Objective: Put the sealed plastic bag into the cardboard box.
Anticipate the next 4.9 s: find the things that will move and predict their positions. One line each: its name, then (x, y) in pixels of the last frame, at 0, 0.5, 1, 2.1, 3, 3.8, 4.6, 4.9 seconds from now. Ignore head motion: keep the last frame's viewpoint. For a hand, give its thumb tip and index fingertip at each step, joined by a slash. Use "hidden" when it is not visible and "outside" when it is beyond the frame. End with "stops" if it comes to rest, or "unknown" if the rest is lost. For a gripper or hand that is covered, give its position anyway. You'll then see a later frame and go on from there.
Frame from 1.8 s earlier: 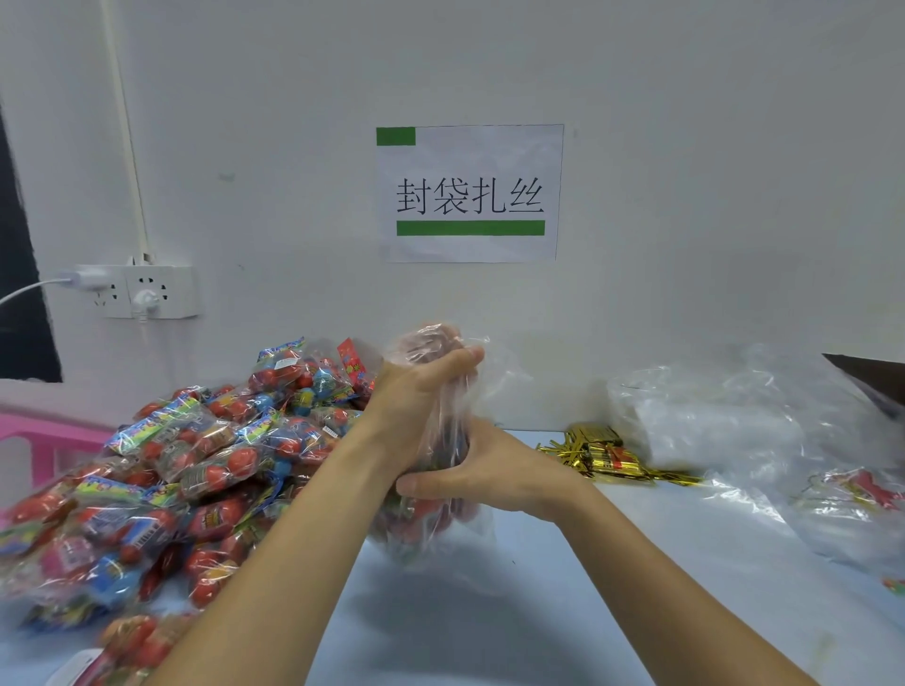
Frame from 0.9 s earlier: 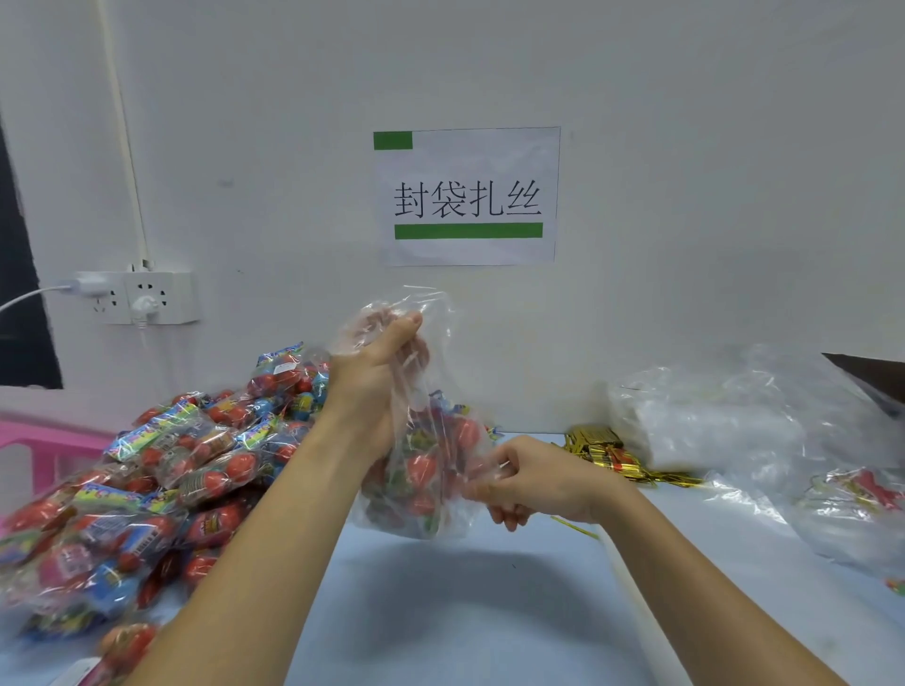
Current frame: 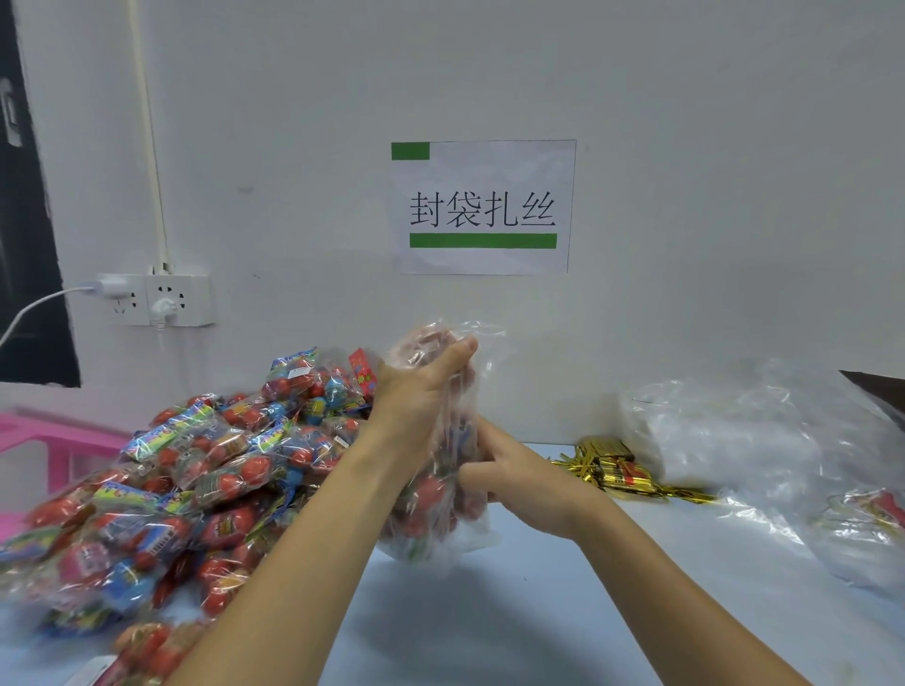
clear plastic bag of red toys: (438, 488) (460, 510) (479, 528) (539, 463) (515, 450) (509, 453) (526, 415) (494, 436)
left hand: (477, 342)/(461, 348) (513, 361)/(486, 362) (553, 396)/(532, 393) (568, 505)/(546, 453) (495, 396)/(484, 394) (481, 404)/(503, 415) (522, 414)/(494, 361) (464, 400)/(483, 399)
right hand: (456, 482)/(427, 431) (430, 485)/(420, 461) (454, 506)/(449, 486) (506, 437)/(504, 450) (511, 397)/(503, 401) (523, 396)/(490, 402) (556, 400)/(536, 357) (515, 398)/(486, 370)

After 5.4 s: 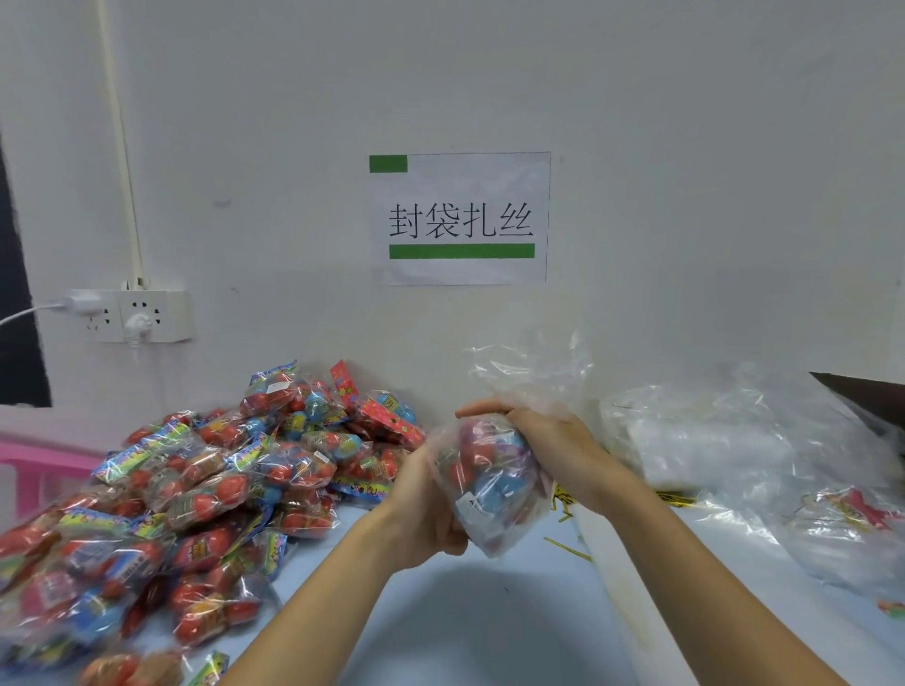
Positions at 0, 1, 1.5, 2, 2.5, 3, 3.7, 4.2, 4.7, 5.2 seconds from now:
clear plastic bag of red toys: (493, 474) (475, 515) (518, 455) (500, 469) (506, 509) (480, 544) (454, 533) (454, 528) (474, 526) (478, 525)
gold twist tie: (386, 522) (386, 522) (386, 522) (386, 522) (386, 522) (386, 522) (386, 522) (386, 522) (390, 520) (420, 496)
left hand: (487, 438)/(493, 467) (451, 463)/(483, 481) (459, 433)/(494, 449) (451, 424)/(495, 439) (468, 453)/(482, 452) (505, 456)/(517, 457) (462, 437)/(474, 441) (397, 432)/(429, 439) (385, 523)/(382, 533) (412, 494)/(414, 504)
right hand: (510, 415)/(459, 413) (480, 430)/(464, 459) (545, 383)/(513, 395) (518, 405)/(480, 402) (504, 435)/(473, 452) (482, 480)/(458, 486) (454, 460)/(453, 483) (475, 460)/(467, 485) (489, 457)/(474, 473) (486, 459)/(472, 475)

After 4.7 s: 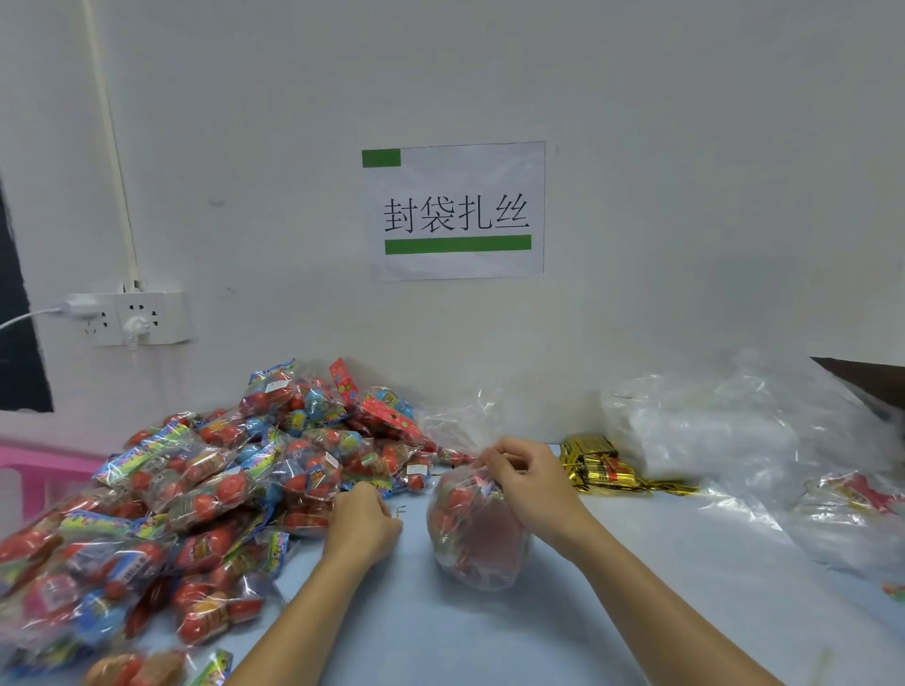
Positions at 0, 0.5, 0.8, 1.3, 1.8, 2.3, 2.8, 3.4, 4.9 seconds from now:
gold twist tie: (392, 515) (421, 490) (448, 464) (465, 458) (477, 452) (484, 455) stops
left hand: (387, 518)/(384, 528) (413, 489)/(415, 499) (438, 453)/(444, 465) (455, 452)/(462, 463) (467, 449)/(482, 444) (477, 453)/(499, 454) (480, 462)/(502, 453) (487, 465)/(499, 450) (480, 437)/(483, 447)
right hand: (488, 451)/(474, 467) (486, 452)/(472, 469) (486, 456)/(474, 475) (486, 452)/(471, 460) (492, 452)/(485, 463) (493, 455)/(490, 452) (490, 453)/(489, 461) (484, 450)/(494, 460) (502, 450)/(481, 462)

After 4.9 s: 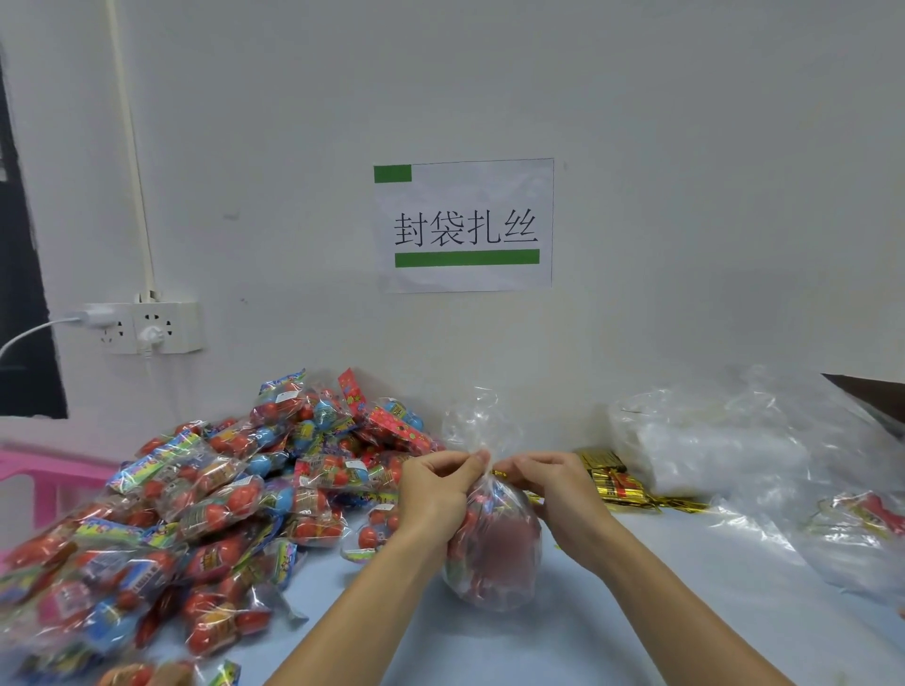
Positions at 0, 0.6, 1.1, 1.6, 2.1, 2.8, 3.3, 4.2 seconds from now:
gold twist tie: (496, 470) (499, 471) (494, 474) (500, 476) (498, 480) (491, 489) (491, 491) (494, 481)
left hand: (489, 451)/(491, 461) (499, 455)/(504, 464) (488, 460)/(502, 472) (492, 479)/(505, 474) (491, 482)/(496, 487) (483, 481)/(492, 487) (478, 489)/(485, 490) (490, 462)/(482, 464)
right hand: (510, 465)/(489, 476) (492, 476)/(492, 476) (492, 469)/(493, 477) (503, 473)/(502, 484) (499, 477)/(495, 488) (492, 492)/(494, 503) (494, 492)/(496, 507) (493, 476)/(494, 502)

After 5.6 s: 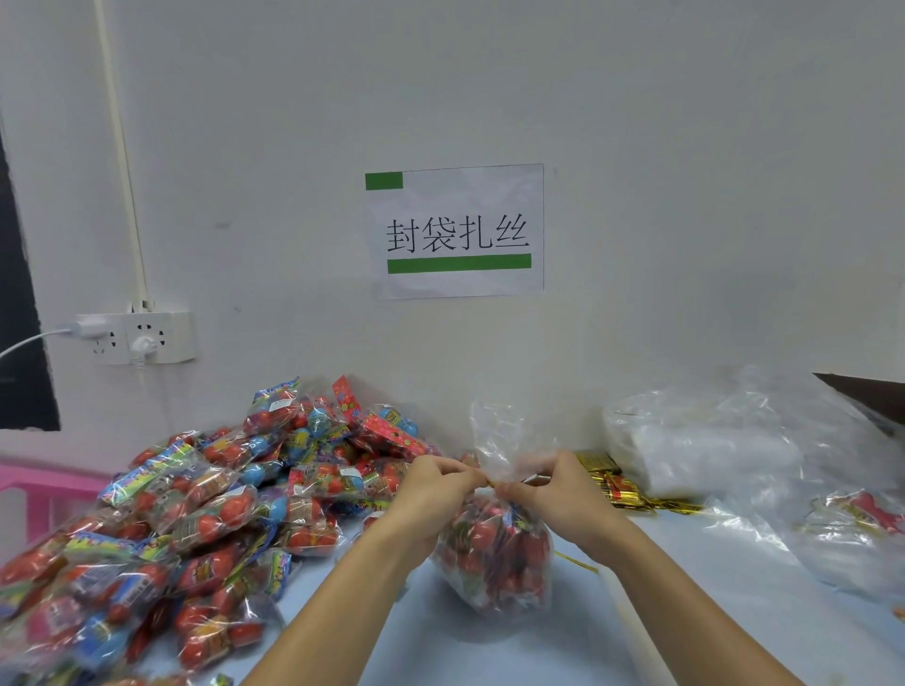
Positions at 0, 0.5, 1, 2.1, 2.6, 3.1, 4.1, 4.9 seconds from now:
clear plastic bag of red toys: (493, 543) (496, 545) (494, 547) (491, 546) (493, 551) (492, 544) (498, 537) (513, 526)
gold twist tie: (489, 482) (492, 480) (497, 484) (496, 477) (496, 482) (490, 475) (501, 472) (511, 469)
left hand: (485, 475)/(490, 482) (500, 487)/(500, 485) (497, 486)/(499, 486) (494, 474)/(500, 474) (477, 479)/(495, 479) (496, 468)/(493, 482) (493, 471)/(507, 467) (492, 481)/(513, 470)
right hand: (493, 484)/(491, 493) (499, 487)/(498, 497) (497, 486)/(501, 488) (495, 481)/(498, 485) (500, 487)/(508, 489) (496, 469)/(497, 490) (503, 469)/(510, 482) (514, 459)/(512, 478)

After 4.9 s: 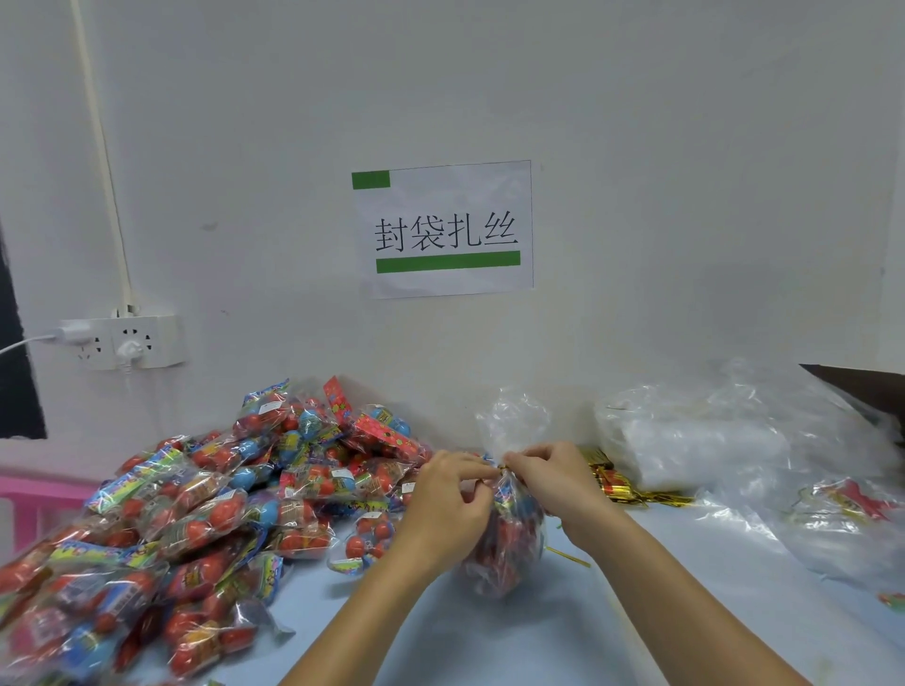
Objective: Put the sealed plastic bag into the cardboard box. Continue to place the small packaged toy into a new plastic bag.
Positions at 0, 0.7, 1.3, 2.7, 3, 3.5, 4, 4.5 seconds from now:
clear plastic bag of red toys: (505, 523) (495, 480) (486, 469) outside hidden hidden hidden hidden
gold twist tie: (502, 467) (516, 420) hidden hidden hidden hidden hidden hidden
left hand: (483, 479)/(504, 467) (460, 431)/(481, 447) (451, 423)/(450, 440) (540, 553)/(531, 554) (514, 560)/(512, 534) (512, 537)/(516, 536) (512, 537)/(518, 532) (513, 545)/(522, 542)
right hand: (505, 456)/(504, 475) (519, 407)/(503, 417) (480, 429)/(494, 410) outside outside/(861, 276) (646, 432)/(630, 423) (636, 563)/(652, 527) (615, 569)/(628, 526)

